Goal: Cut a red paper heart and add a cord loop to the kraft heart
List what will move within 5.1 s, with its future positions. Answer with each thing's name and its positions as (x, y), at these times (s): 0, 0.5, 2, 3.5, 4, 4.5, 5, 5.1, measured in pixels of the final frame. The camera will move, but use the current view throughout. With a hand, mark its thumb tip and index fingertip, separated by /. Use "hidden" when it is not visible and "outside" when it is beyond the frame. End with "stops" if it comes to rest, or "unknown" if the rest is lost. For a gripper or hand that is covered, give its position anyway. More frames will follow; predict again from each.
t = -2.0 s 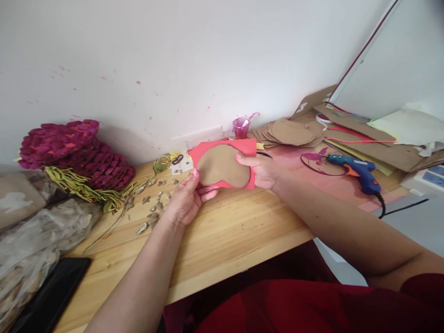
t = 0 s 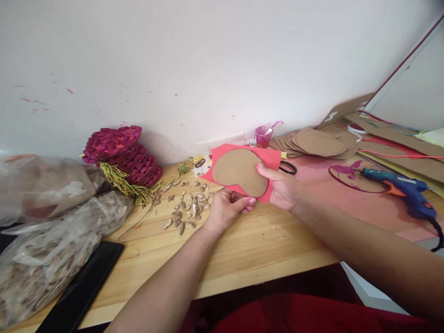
kraft cardboard heart: (240, 171) (239, 171) (246, 169) (249, 167) (249, 167) (249, 165) (241, 172) (240, 173)
red paper sheet: (243, 168) (243, 168) (249, 167) (252, 166) (252, 166) (252, 164) (243, 171) (242, 172)
left hand: (260, 200)/(253, 198) (259, 198)/(253, 199) (223, 174)/(225, 183) (230, 181)/(225, 172) (228, 180)/(226, 173) (227, 179)/(214, 165) (231, 178)/(235, 174) (228, 176)/(238, 172)
right hand: (255, 163)/(241, 163) (254, 164)/(239, 165) (259, 162)/(255, 158) (261, 161)/(255, 155) (261, 161)/(256, 155) (263, 159)/(258, 157) (254, 166)/(249, 163) (253, 167)/(248, 164)

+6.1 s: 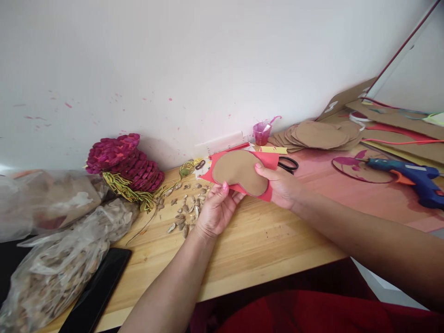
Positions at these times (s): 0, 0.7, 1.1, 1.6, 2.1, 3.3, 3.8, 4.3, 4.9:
kraft cardboard heart: (240, 171) (243, 167) (243, 168) (239, 172) (231, 182) hidden hidden hidden (218, 178)
red paper sheet: (243, 170) (246, 167) (245, 168) (242, 172) (233, 182) (219, 178) stops
left hand: (230, 181)/(234, 178) (226, 178)/(227, 172) (227, 180)/(224, 174) (232, 181)/(232, 173) (229, 178)/(227, 170) unknown
right hand: (253, 164)/(247, 159) (257, 161)/(251, 154) (255, 162)/(250, 155) (253, 166)/(248, 162) (243, 175)/(237, 168) (230, 204)/(236, 204) (230, 203)/(238, 205) (231, 205)/(236, 205) (231, 204)/(234, 207)

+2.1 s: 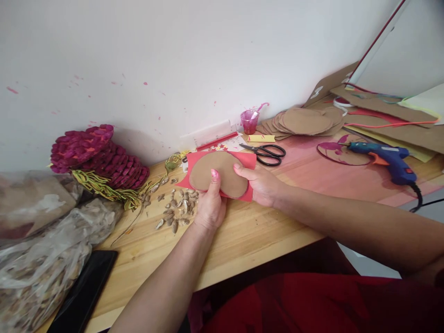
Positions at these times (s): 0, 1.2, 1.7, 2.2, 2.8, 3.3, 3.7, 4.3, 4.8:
kraft cardboard heart: (219, 173) hidden hidden hidden (205, 169) (207, 168) (206, 168) stops
red paper sheet: (221, 172) (206, 169) (206, 169) (206, 168) (206, 168) (211, 164) (210, 164) (206, 168) (206, 167)
right hand: (231, 164)/(224, 157) (218, 195)/(225, 194) (218, 194)/(227, 196) (219, 196)/(225, 195) (219, 195)/(223, 198) (228, 200)/(222, 203) (229, 200)/(226, 204) (216, 199)/(224, 202) (217, 196)/(224, 200)

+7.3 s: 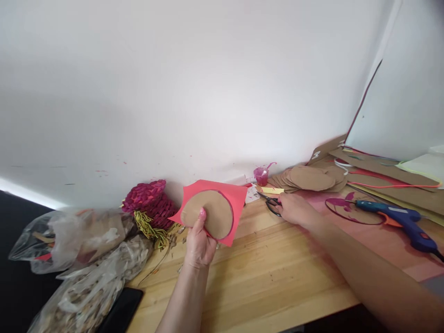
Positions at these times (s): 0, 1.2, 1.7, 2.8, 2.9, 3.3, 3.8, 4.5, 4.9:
kraft cardboard heart: (207, 213) (220, 180) (219, 182) (226, 198) (226, 201) (215, 202) stops
red paper sheet: (212, 208) (220, 176) (219, 178) (227, 195) (227, 198) (216, 198) stops
black-handled scissors: (271, 203) (261, 220) (261, 221) (270, 202) (269, 204) (257, 220) (254, 231) stops
left hand: (204, 210)/(202, 202) (216, 177)/(206, 169) (214, 179)/(205, 172) (221, 195)/(218, 189) (219, 198)/(216, 192) (208, 199)/(205, 194) stops
right hand: (276, 204)/(279, 205) (256, 214)/(246, 225) (256, 214)/(246, 228) (255, 204)/(254, 211) (253, 207)/(253, 212) (246, 217)/(245, 231) (245, 224)/(243, 241) (243, 227)/(248, 245) (246, 221)/(248, 245)

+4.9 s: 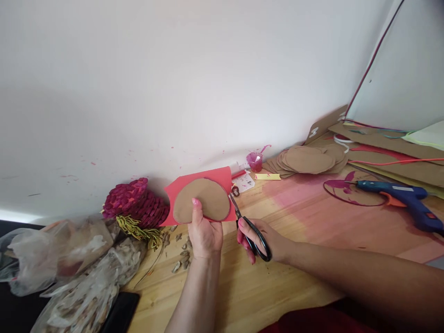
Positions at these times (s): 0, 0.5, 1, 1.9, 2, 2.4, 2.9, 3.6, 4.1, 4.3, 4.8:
kraft cardboard heart: (202, 200) (205, 200) (208, 200) (210, 200) (210, 199) (208, 199) (214, 200) stops
red paper sheet: (201, 195) (205, 195) (208, 195) (210, 195) (210, 195) (209, 194) (215, 195) stops
black-handled scissors: (248, 229) (249, 227) (251, 222) (250, 220) (250, 220) (251, 217) (254, 212) stops
left hand: (194, 199)/(191, 192) (196, 199)/(198, 190) (199, 199)/(200, 190) (201, 199)/(201, 191) (201, 199)/(200, 191) (201, 197)/(200, 188) (208, 197)/(208, 187) stops
right hand: (237, 219)/(242, 242) (239, 217)/(241, 240) (240, 211)/(241, 234) (239, 214)/(247, 231) (238, 215)/(248, 231) (237, 215)/(247, 230) (240, 211)/(252, 224) (241, 212)/(253, 224) (240, 213)/(253, 223) stops

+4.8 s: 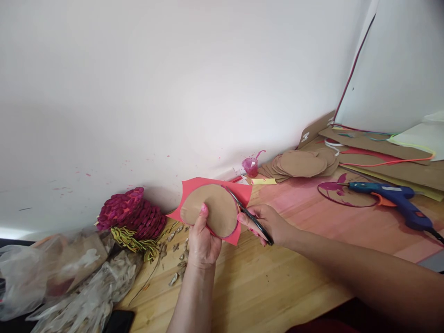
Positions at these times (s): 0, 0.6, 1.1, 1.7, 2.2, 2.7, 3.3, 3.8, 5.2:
kraft cardboard heart: (210, 209) (211, 210) (209, 210) (205, 212) (184, 226) (174, 234) (173, 240) (172, 246) (180, 258)
red paper sheet: (212, 204) (215, 201) (214, 201) (207, 205) (184, 215) (179, 214) (181, 213) (174, 228) (201, 218)
black-handled scissors: (250, 217) (252, 216) (249, 214) (252, 216) (251, 235) (254, 238) (251, 242) (253, 243) (254, 251)
left hand: (204, 205)/(203, 196) (207, 205)/(206, 197) (206, 204)/(205, 196) (201, 205)/(195, 198) (184, 218)/(176, 206) (174, 227)/(168, 211) (176, 238)/(167, 212) (172, 239)/(168, 219) (178, 249)/(178, 230)
right hand: (237, 218)/(251, 226) (237, 217)/(253, 226) (237, 218)/(254, 224) (241, 204)/(249, 232) (241, 217)/(251, 254) (248, 229)/(253, 261) (244, 241)/(253, 263) (252, 243)/(255, 267) (249, 269)/(251, 270)

